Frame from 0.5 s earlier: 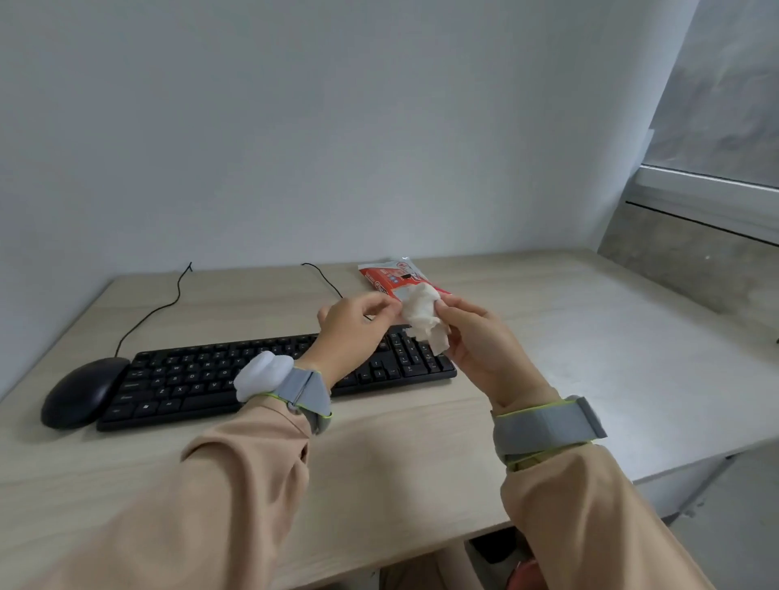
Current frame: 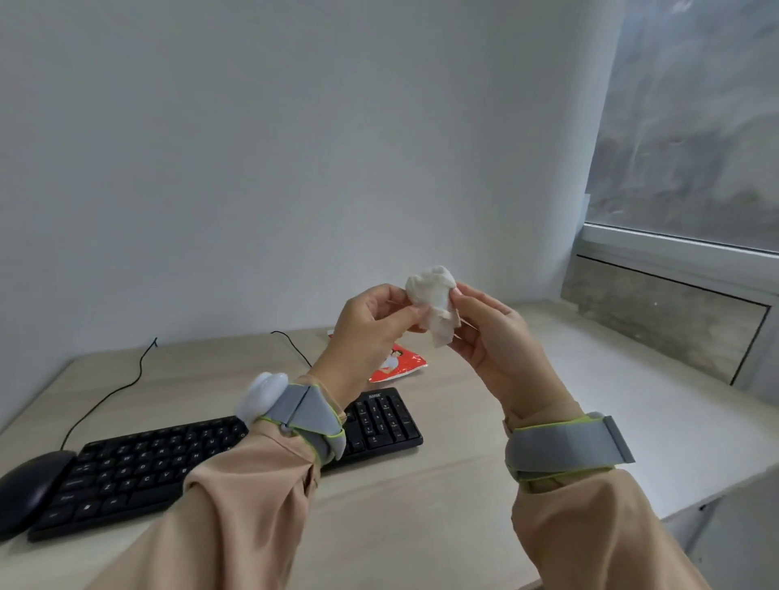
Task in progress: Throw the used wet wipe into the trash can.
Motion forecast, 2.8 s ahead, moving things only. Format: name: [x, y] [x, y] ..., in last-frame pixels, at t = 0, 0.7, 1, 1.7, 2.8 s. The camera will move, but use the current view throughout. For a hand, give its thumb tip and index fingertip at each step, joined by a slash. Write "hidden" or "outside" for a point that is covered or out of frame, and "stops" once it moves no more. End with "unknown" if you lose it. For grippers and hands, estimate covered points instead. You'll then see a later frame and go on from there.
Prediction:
crumpled white wet wipe: [433, 302] [626, 337] [715, 419] outside outside
left hand: [425, 306]/[422, 309] [590, 344]/[583, 343] [679, 423]/[667, 421] outside outside
right hand: [452, 293]/[439, 283] [642, 332]/[628, 321] [727, 414]/[710, 398] outside outside

